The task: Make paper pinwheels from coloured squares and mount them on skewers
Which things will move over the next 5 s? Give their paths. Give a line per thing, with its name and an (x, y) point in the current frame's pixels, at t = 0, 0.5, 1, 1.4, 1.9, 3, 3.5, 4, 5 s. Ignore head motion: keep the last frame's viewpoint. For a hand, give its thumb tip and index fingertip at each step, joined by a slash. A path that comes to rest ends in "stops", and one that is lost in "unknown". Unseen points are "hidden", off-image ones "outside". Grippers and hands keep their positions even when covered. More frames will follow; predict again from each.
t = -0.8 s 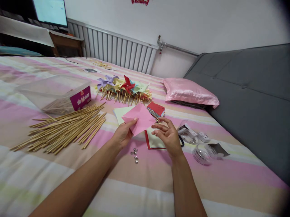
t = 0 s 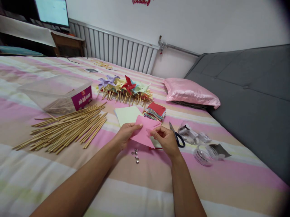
pink paper square (pinwheel): (146, 131) (147, 132) (147, 133) (147, 133) (146, 134) (144, 130) (137, 123) (140, 123) (143, 124)
left hand: (145, 124)/(144, 128) (147, 128)/(147, 131) (148, 131)/(148, 132) (148, 130)/(148, 133) (149, 133)/(149, 132) (146, 129)/(146, 126) (140, 124)/(138, 123) (142, 125)/(141, 123) (146, 128)/(145, 129)
right hand: (152, 132)/(152, 135) (151, 131)/(152, 135) (151, 132)/(152, 136) (150, 132)/(152, 137) (149, 132)/(152, 135) (151, 130)/(161, 115) (145, 139)/(140, 131) (146, 132)/(144, 132) (148, 129)/(149, 132)

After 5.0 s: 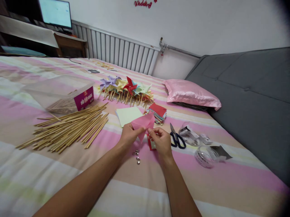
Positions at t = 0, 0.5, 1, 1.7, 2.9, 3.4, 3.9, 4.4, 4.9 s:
pink paper square (pinwheel): (145, 125) (146, 126) (146, 126) (147, 126) (148, 137) (138, 124) (139, 124) (142, 124) (145, 125)
right hand: (149, 129)/(150, 133) (149, 129)/(151, 134) (148, 130)/(150, 135) (151, 128)/(151, 130) (150, 135)/(152, 139) (158, 128)/(158, 127) (144, 136)/(142, 132) (147, 130)/(147, 131) (149, 129)/(149, 132)

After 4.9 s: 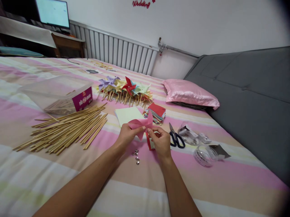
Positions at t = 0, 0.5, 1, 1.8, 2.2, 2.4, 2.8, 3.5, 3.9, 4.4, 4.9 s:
pink paper square (pinwheel): (144, 125) (144, 125) (144, 125) (146, 134) (146, 140) (145, 139) (140, 127) (140, 125) (142, 125) (146, 125) (147, 125)
left hand: (146, 127)/(145, 130) (147, 128)/(144, 133) (146, 127)/(145, 128) (145, 125)/(147, 129) (148, 138)/(144, 140) (148, 137)/(145, 139) (140, 126)/(139, 127) (140, 125)/(138, 127) (143, 125)/(141, 129) (146, 127)/(145, 129) (147, 127)/(145, 131)
right hand: (148, 129)/(149, 132) (148, 129)/(149, 133) (147, 129)/(147, 130) (150, 131)/(152, 134) (147, 138)/(152, 142) (147, 136)/(150, 140) (158, 126)/(160, 122) (141, 134)/(139, 134) (146, 129)/(144, 132) stops

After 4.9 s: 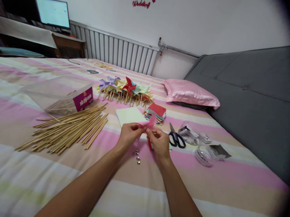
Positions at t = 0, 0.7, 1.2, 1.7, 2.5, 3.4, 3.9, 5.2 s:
pink paper square (pinwheel): (147, 125) (139, 120) (139, 120) (140, 121) (139, 121) (140, 121) (141, 122) (148, 127)
silver thumbtack: hidden hidden hidden hidden (140, 147) (141, 147) (142, 144) (149, 129)
left hand: (148, 127)/(146, 131) (139, 122)/(137, 124) (138, 122)/(136, 125) (140, 123)/(137, 126) (139, 123)/(137, 126) (139, 123)/(137, 127) (141, 123)/(138, 128) (150, 129)/(140, 135)
right hand: (148, 129)/(147, 133) (165, 126)/(166, 125) (137, 155)/(134, 151) (141, 152)/(135, 153) (143, 147)/(139, 145) (144, 146)/(140, 145) (143, 143)/(141, 143) (151, 130)/(151, 130)

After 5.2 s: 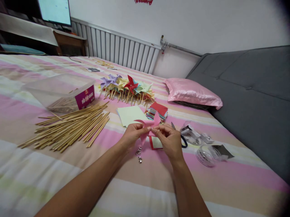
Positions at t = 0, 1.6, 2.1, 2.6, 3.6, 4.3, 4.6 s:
pink paper square (pinwheel): (150, 126) (151, 128) (152, 128) (153, 129) (151, 133) stops
left hand: (152, 128)/(142, 133) (156, 129)/(153, 129) (155, 129)/(153, 133) (155, 131)/(152, 135) (85, 117)/(86, 118) (88, 120)/(88, 119) (91, 125)/(90, 122)

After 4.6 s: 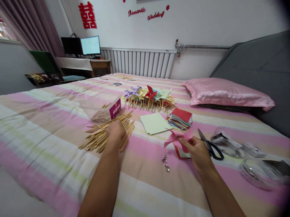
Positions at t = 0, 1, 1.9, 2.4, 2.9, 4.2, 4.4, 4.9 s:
pink paper square (pinwheel): (177, 139) (188, 137) (200, 148) (202, 150) (202, 151) (184, 146) (181, 142) (181, 139)
bamboo skewer: hidden (161, 130) (192, 142) (195, 144) (194, 145) (169, 131) stops
left hand: (122, 130)/(121, 128) (164, 131)/(162, 132) (187, 146)/(186, 147) (190, 149)/(189, 149) (190, 148)/(189, 149) (166, 132)/(168, 133) (166, 133)/(167, 136) (165, 133)/(167, 136)
right hand: (179, 138)/(179, 137) (191, 136)/(187, 134) (208, 145)/(203, 144) (208, 146)/(205, 146) (211, 147)/(205, 146) (190, 143)/(189, 142) (190, 141)/(185, 139) (192, 140)/(187, 137)

